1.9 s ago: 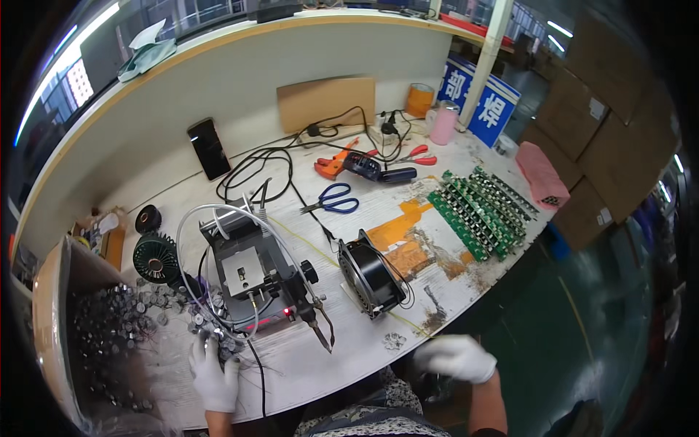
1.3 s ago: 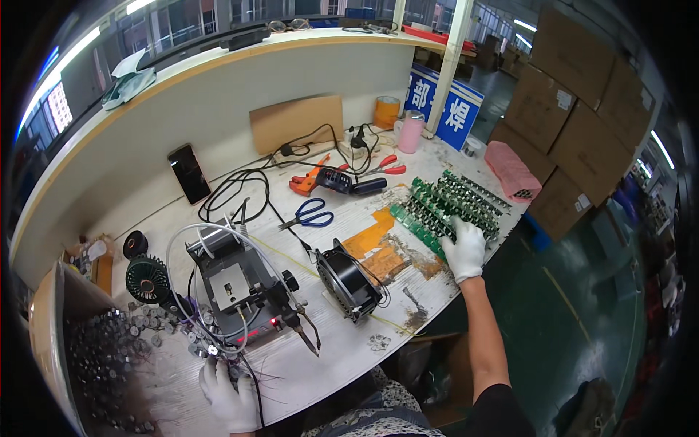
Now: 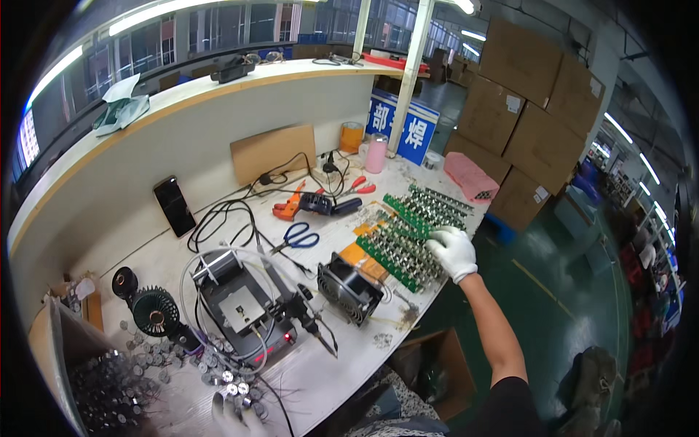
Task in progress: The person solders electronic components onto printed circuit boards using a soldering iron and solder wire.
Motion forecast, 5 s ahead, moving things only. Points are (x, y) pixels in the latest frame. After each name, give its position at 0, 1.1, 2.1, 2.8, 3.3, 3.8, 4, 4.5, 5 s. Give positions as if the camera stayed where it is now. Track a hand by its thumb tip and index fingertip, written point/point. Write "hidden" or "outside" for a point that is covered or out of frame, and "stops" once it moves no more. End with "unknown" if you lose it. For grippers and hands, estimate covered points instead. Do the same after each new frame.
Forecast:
long green circuit board strip: (450, 199) (425, 213) (459, 202) (334, 347) (342, 354) (342, 354) (342, 354) (342, 359) (338, 370)
bunch of shiny green circuit boards: (427, 216) (417, 240) stops
small round silver buzzer with wires: hidden hidden hidden (240, 414) (263, 425) (285, 401) (297, 398) hidden hidden
left hand: (247, 406)/(228, 394) (235, 407)/(226, 398) (243, 411)/(229, 401) (256, 425)/(245, 420) (270, 427)/(252, 419) (304, 414)/(301, 401) (333, 410)/(330, 399) (285, 403)/(280, 401) (331, 394)/(329, 396)
right hand: (431, 243)/(433, 238) (431, 220)/(435, 220) (470, 198)/(467, 192) (375, 367)/(362, 351) (370, 403)/(358, 394) (342, 406)/(338, 401) (343, 405)/(340, 399) (390, 367)/(380, 345) (388, 387)/(374, 376)

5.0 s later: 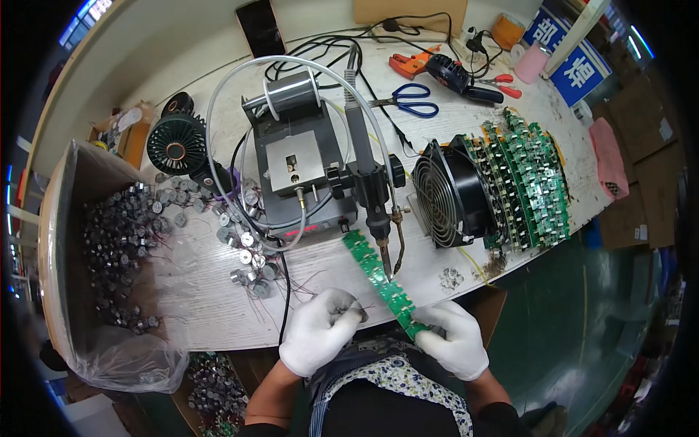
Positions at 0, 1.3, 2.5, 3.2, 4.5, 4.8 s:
long green circuit board strip: (382, 283) (391, 277) (389, 210) (399, 200) (396, 208) (396, 208)
left hand: (357, 310)/(354, 310) (378, 310)/(373, 307) (375, 291)/(371, 289) (378, 287)/(375, 280) stops
right hand: (421, 335)/(416, 313) (404, 328)/(411, 304) (398, 291)/(405, 261) (399, 289)/(410, 259) (397, 292)/(406, 262) (396, 293)/(405, 265)

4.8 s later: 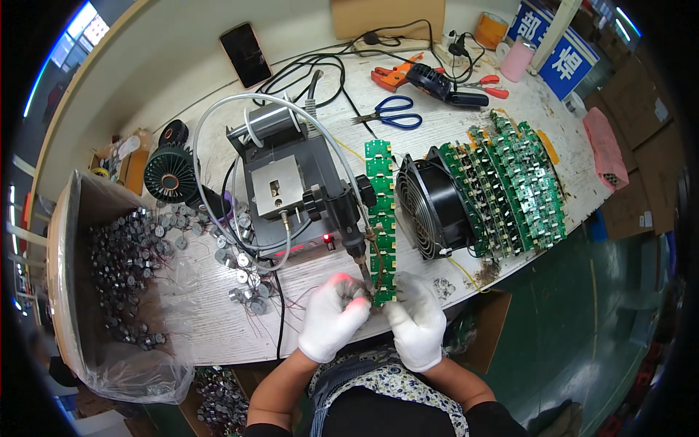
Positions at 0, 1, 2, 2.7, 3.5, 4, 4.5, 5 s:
long green circuit board strip: (382, 223) (379, 230) (382, 269) (371, 264) (369, 269) stops
small round silver buzzer with wires: hidden hidden hidden (277, 294) (311, 314) (337, 327) (330, 306) (324, 286)
left hand: (364, 300)/(361, 295) (362, 303)/(360, 301) (325, 316)/(324, 311) (266, 297)/(261, 293) (303, 298)/(298, 282) (345, 326)/(310, 297) (335, 317)/(335, 301) (363, 327)/(368, 312)
right hand: (386, 305)/(393, 278) (385, 307)/(390, 279) (389, 315)/(390, 306) (385, 317)/(384, 309) (383, 319)/(381, 307) (373, 325)/(374, 309) stops

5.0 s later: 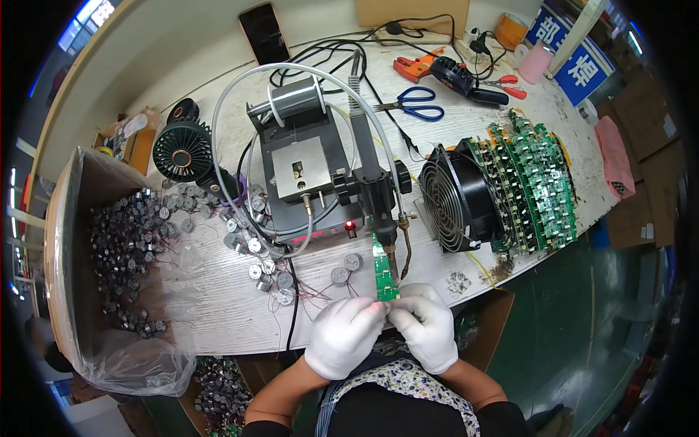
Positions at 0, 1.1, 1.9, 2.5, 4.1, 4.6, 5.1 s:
long green circuit board strip: (383, 262) (391, 256) (391, 258) (399, 238) (400, 231) (397, 233) (401, 226)
left hand: (378, 319)/(384, 304) (377, 303)/(372, 302) (387, 309)/(379, 307) (380, 300)/(375, 297) (380, 293)/(371, 293) (380, 295)/(371, 295) (379, 289)/(374, 288)
right hand: (391, 314)/(391, 305) (400, 314)/(400, 292) (400, 315)/(401, 293) (399, 313)/(415, 278) (394, 307)/(414, 271) (395, 310)/(412, 274) (396, 302)/(414, 266)

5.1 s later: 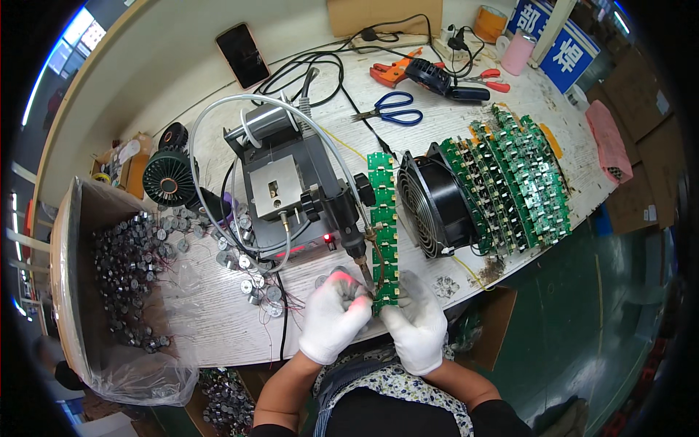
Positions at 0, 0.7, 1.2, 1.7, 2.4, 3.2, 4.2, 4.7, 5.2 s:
long green circuit board strip: (384, 234) (386, 232) (381, 239) (380, 242) (381, 237) (380, 242) (378, 265) (375, 241) (379, 238)

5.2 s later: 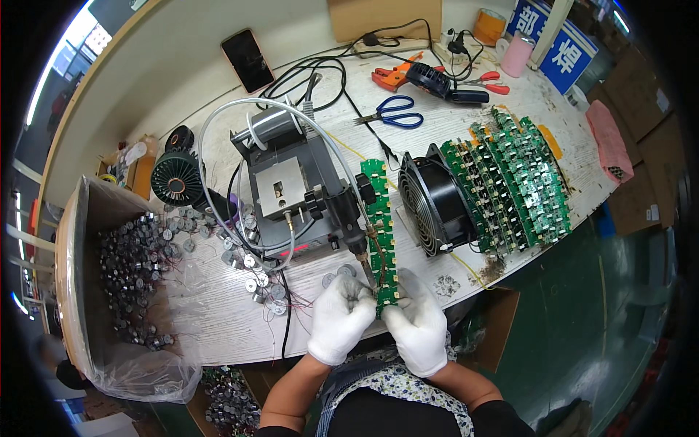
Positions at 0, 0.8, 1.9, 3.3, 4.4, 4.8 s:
long green circuit board strip: (381, 238) (393, 255) (377, 267) (376, 277) stops
small round silver buzzer with wires: (329, 281) (313, 286) stops
small round silver buzzer with wires: hidden (279, 308) (301, 305) (340, 309) (371, 327) (371, 327)
small round silver buzzer with wires: hidden hidden hidden (257, 301) (290, 309) (303, 311)
left hand: (369, 298)/(364, 298) (349, 327)/(345, 317) (308, 309)/(293, 296) (266, 307)/(261, 293) (348, 329)/(336, 309) (375, 336)/(368, 319)
right hand: (386, 309)/(398, 273) (403, 318)/(396, 306) (394, 319)/(388, 309) (385, 327)/(383, 313) (382, 325)/(383, 318) (382, 325)/(383, 319)

